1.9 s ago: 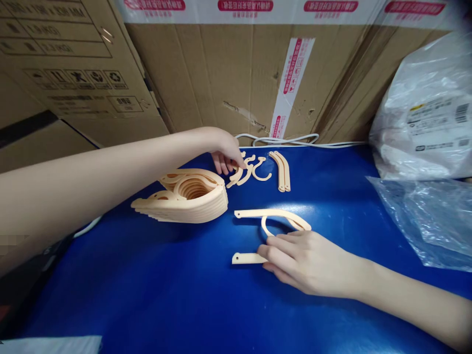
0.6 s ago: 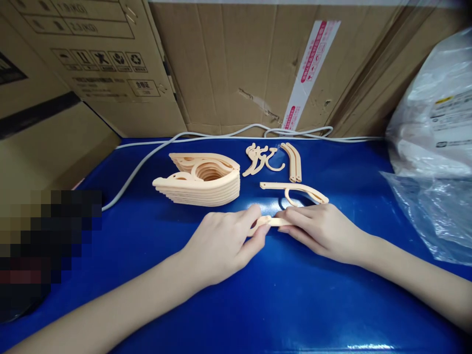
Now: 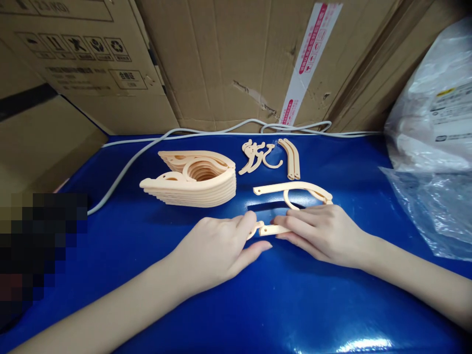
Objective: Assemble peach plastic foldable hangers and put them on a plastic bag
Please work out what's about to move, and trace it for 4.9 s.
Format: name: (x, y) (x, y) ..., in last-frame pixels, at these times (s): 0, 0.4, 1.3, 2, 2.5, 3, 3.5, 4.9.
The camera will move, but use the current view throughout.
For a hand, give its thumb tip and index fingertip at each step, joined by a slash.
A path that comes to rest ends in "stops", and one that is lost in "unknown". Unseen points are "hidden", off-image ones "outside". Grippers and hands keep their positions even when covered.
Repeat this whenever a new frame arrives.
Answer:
peach foldable hanger: (296, 201) (297, 205) (294, 209) (294, 212) (295, 210) (300, 205) (298, 210) (293, 208)
peach hanger end clip: (254, 229) (256, 234) (256, 241) (253, 240) (253, 241) (248, 236) (254, 254) hidden
left hand: (261, 234)/(246, 241) (260, 237)/(245, 245) (262, 240)/(241, 248) (260, 240)/(239, 245) (260, 240)/(239, 244) (259, 235)/(238, 237) (257, 254)/(249, 253) (275, 237)/(264, 226)
right hand: (281, 234)/(278, 229) (281, 240)/(274, 231) (282, 244)/(274, 242) (282, 246)/(271, 236) (281, 242)/(271, 229) (311, 197)/(306, 196) (307, 196)/(288, 192) (302, 189)/(289, 180)

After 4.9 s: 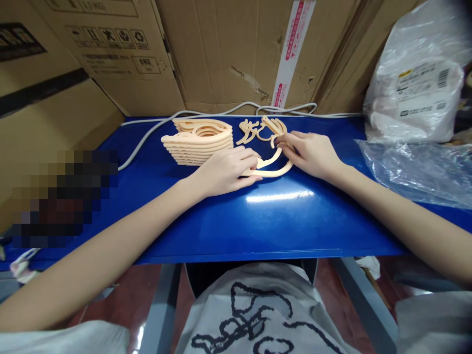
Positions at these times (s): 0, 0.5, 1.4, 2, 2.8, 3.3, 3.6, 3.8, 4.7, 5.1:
peach foldable hanger: (277, 160) (276, 162) (276, 160) (270, 162) (259, 184) (253, 185) (250, 178) stops
peach hanger end clip: (248, 130) (248, 130) (248, 130) (248, 130) (248, 130) (248, 130) (248, 130) (249, 130) (254, 120) (286, 156)
left hand: (261, 177)/(254, 173) (264, 178)/(256, 177) (254, 173)/(254, 166) (254, 171)/(256, 168) (256, 175)/(248, 167) (247, 175)/(250, 171) (243, 168)/(246, 168) (242, 168)/(245, 169) (245, 169)/(247, 171) (242, 165)/(244, 169)
right hand: (284, 147)/(276, 143) (288, 144)/(276, 144) (285, 148)/(274, 146) (280, 159)/(271, 160) (270, 190)/(270, 187) (271, 177)/(271, 179) (259, 140)/(253, 129) (254, 140)/(248, 135) (256, 124)/(255, 125) (277, 146)/(280, 152)

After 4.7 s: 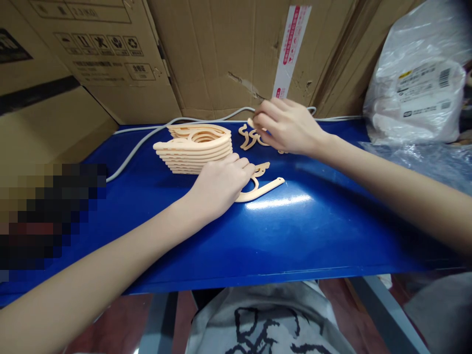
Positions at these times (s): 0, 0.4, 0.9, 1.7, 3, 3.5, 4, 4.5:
peach foldable hanger: (252, 187) (250, 185) (259, 183) (261, 185) (267, 175) (266, 174) (269, 176) (269, 177)
peach hanger end clip: (253, 125) (289, 161) (283, 166) (287, 164) (285, 169) (284, 168) (282, 174) (284, 175)
left hand: (246, 177)/(248, 178) (242, 173)/(245, 177) (272, 182)/(260, 179) (274, 195)/(264, 181) (268, 180)/(271, 178) (267, 181)/(269, 178) stops
right hand: (256, 128)/(255, 130) (281, 151)/(284, 157) (291, 153)/(292, 157) (289, 168)/(293, 176) (282, 168)/(294, 184) (282, 169)/(290, 184) (280, 181)/(275, 183) (283, 180)/(279, 173)

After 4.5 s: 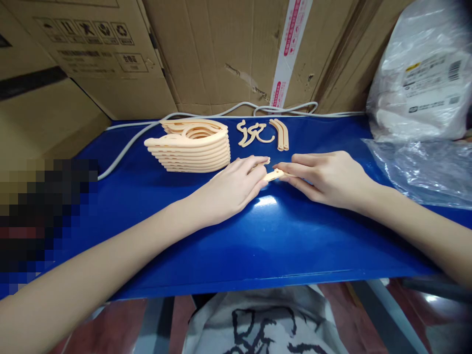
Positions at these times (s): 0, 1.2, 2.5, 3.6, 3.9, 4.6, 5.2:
peach foldable hanger: (268, 176) (269, 175) (270, 180) (253, 193) (251, 192) (250, 193) (259, 182)
peach hanger end clip: (284, 174) (284, 173) (293, 179) (292, 180) (285, 190) (286, 206) (275, 169)
left hand: (266, 183)/(270, 175) (267, 183)/(270, 174) (267, 188)/(266, 187) (249, 172)/(261, 173) (247, 170)/(258, 169) (246, 168)/(257, 169) (237, 172)/(259, 169)
right hand: (283, 179)/(278, 172) (278, 179)/(281, 187) (282, 184)/(276, 183) (297, 192)/(295, 206) (296, 186)/(283, 196) (285, 212)/(269, 211) (289, 170)/(276, 166)

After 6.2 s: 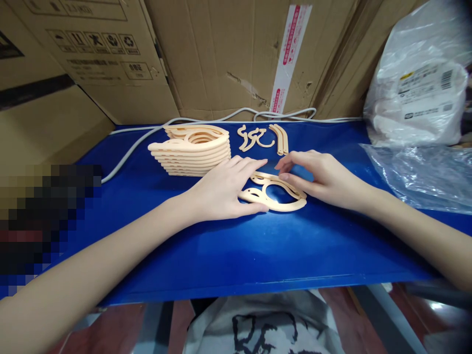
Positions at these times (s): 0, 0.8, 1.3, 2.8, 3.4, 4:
peach foldable hanger: (274, 192) (279, 188) (203, 119) (194, 137) stops
peach hanger end clip: (243, 138) (243, 138) (243, 138) (243, 138) (243, 138) (252, 155)
peach hanger end clip: (252, 140) (252, 140) (252, 140) (252, 140) (252, 140) (263, 164)
left hand: (266, 209)/(266, 166) (274, 211)/(280, 162) (194, 115)/(196, 77) (187, 136)/(191, 115) (206, 131)/(212, 90) (280, 222)/(294, 197)
right hand: (280, 178)/(277, 175) (294, 159)/(287, 159) (285, 174)/(274, 173) (285, 174)/(274, 172) (268, 147)/(269, 132) (259, 171)/(255, 152)

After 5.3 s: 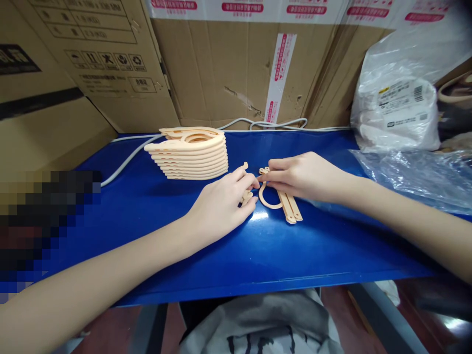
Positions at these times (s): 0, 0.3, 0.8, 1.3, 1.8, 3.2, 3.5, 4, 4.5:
peach hanger end clip: (246, 197) (244, 193) (246, 183) hidden hidden hidden hidden hidden hidden
peach hanger hook: (267, 195) (264, 196) (299, 140) (296, 149) (284, 159) (288, 156) (287, 155) (288, 156) (287, 163)
curved peach hanger arm: (285, 201) (285, 201) (284, 196) (261, 216) (258, 202) (261, 180) (261, 181) (262, 181) (266, 186)
left hand: (252, 196)/(257, 190) (246, 192)/(252, 188) (290, 225)/(285, 208) (271, 209)/(260, 201) (251, 209)/(262, 197) (260, 185)/(253, 197) (259, 186)/(253, 198) (263, 185)/(252, 202) (265, 193)/(261, 197)
right hand: (271, 182)/(265, 184) (262, 180)/(266, 189) (282, 159)/(287, 163) (279, 166)/(280, 170) (274, 173)/(275, 174) (282, 167)/(281, 144) (284, 167)/(282, 143) (282, 168)/(276, 147) (283, 175)/(274, 154)

